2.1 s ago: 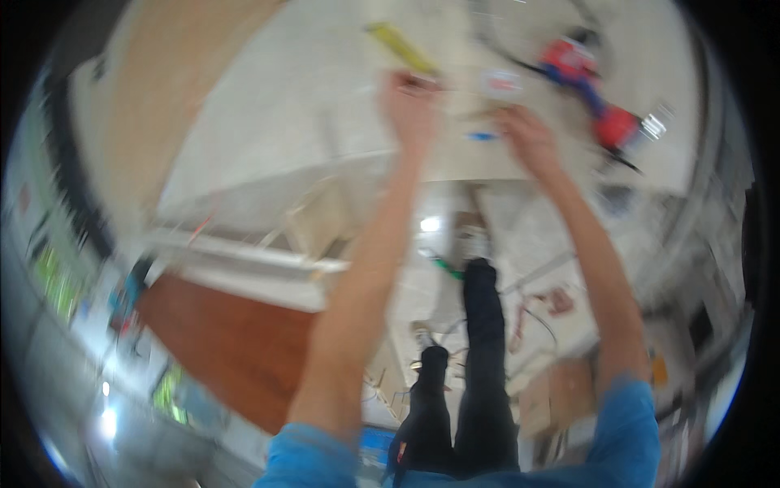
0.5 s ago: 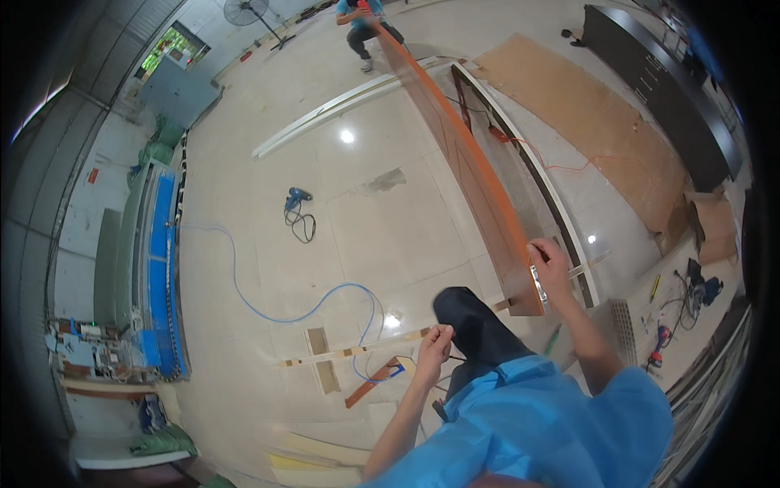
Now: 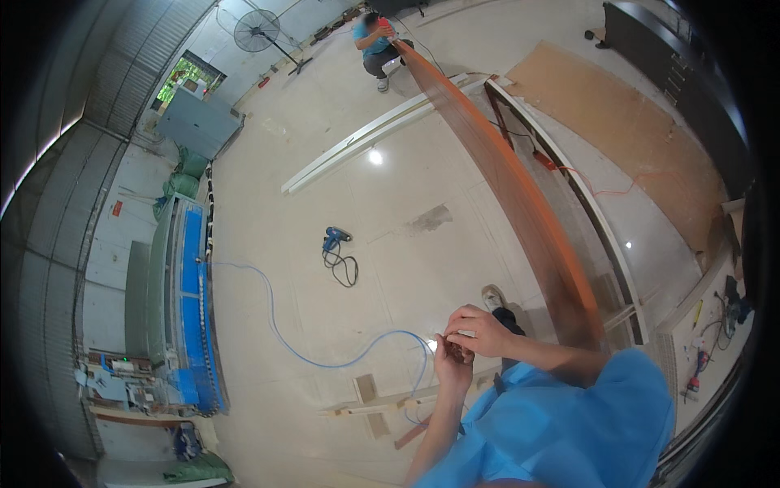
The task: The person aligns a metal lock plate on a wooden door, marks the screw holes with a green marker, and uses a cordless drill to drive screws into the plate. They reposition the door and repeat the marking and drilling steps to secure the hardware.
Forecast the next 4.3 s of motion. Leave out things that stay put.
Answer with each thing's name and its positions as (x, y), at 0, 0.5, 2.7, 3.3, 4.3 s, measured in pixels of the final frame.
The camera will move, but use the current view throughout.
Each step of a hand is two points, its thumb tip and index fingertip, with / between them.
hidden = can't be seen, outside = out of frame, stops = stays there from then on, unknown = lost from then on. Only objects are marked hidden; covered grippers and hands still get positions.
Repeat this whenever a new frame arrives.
left hand: (436, 335)/(454, 334) (392, 274)/(394, 275) unknown
right hand: (454, 338)/(451, 333) (419, 214)/(416, 209) (308, 3)/outside (369, 105)/(367, 108) (339, 84)/(339, 87)

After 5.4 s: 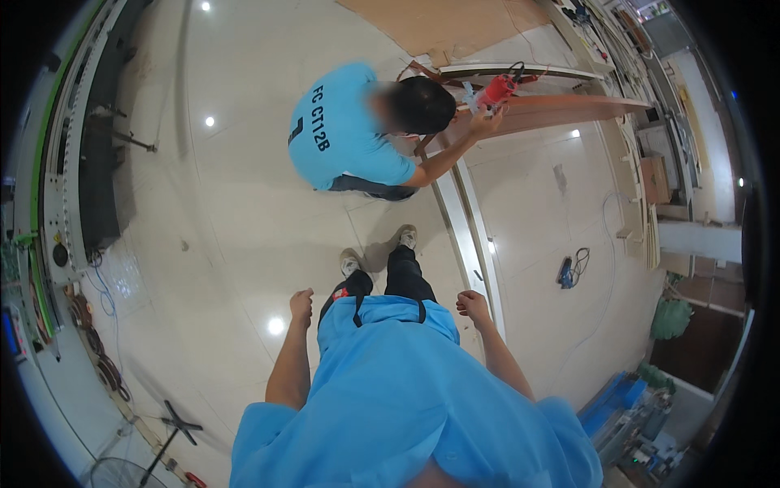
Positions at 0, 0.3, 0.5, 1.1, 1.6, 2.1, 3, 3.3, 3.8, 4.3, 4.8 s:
left hand: (311, 288)/(312, 292) (317, 274)/(317, 278) (319, 268)/(318, 271) (322, 274)/(320, 277) (319, 275)/(319, 278) (328, 272)/(324, 275) (464, 205)/(459, 210) (478, 192)/(476, 197) (613, 138)/(612, 140) (602, 137)/(601, 138) (626, 124)/(625, 126)
right hand: (459, 296)/(457, 296) (449, 298)/(448, 298) (442, 304)/(441, 304) (445, 307)/(444, 306) (444, 304)/(443, 304) (443, 310)/(442, 310) (531, 303)/(528, 303) (553, 255)/(550, 255) (591, 246)/(587, 247) (613, 229)/(611, 230) (642, 167)/(640, 168)

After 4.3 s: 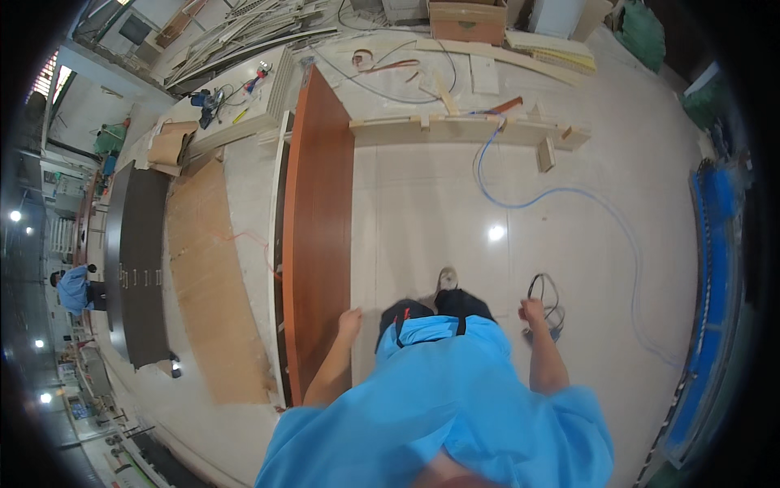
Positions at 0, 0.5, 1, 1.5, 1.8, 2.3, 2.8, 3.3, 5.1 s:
left hand: (361, 308)/(362, 316) (343, 185)/(348, 193) (301, 86)/(306, 94) (316, 113)/(321, 112) (330, 111)/(332, 106) (338, 113)/(343, 106) (326, 107)/(327, 114) (317, 90)/(332, 88) (313, 132)/(320, 131)
right hand: (520, 301)/(519, 306) (441, 122)/(443, 126) (455, 82)/(458, 85) (296, 77)/(297, 74) (278, 78)/(283, 75) (284, 75)/(282, 66) (306, 42)/(305, 42) (225, 91)/(227, 88) (182, 284)/(183, 279)

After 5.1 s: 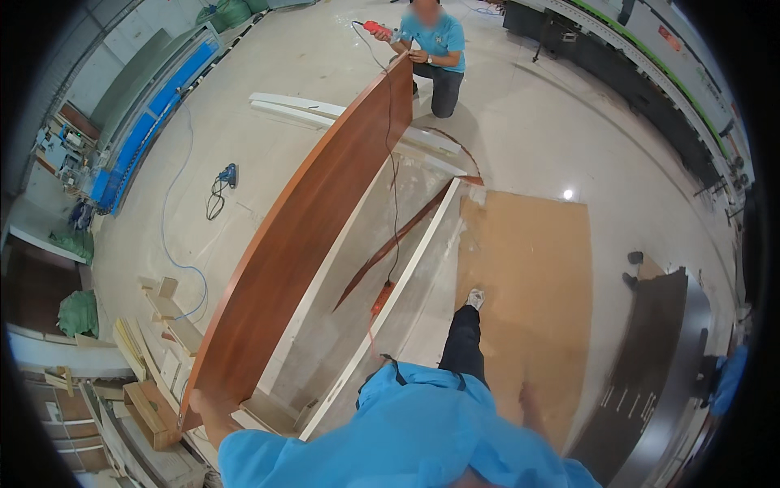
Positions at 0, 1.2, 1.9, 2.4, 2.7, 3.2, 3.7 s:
long metal lock plate: hidden (449, 39) (418, 38) (416, 64) (406, 61) (401, 54) (409, 52)
left hand: (195, 377)/(196, 376) (425, 67)/(431, 69) (403, 69)/(408, 72) (408, 86)/(414, 86) (400, 84)/(406, 85) (397, 80)/(402, 80) (406, 77)/(410, 77)
right hand: (521, 380)/(517, 386) (471, 47)/(467, 47) (433, 48)/(431, 52) (413, 62)/(415, 64) (407, 68)/(408, 68) stops

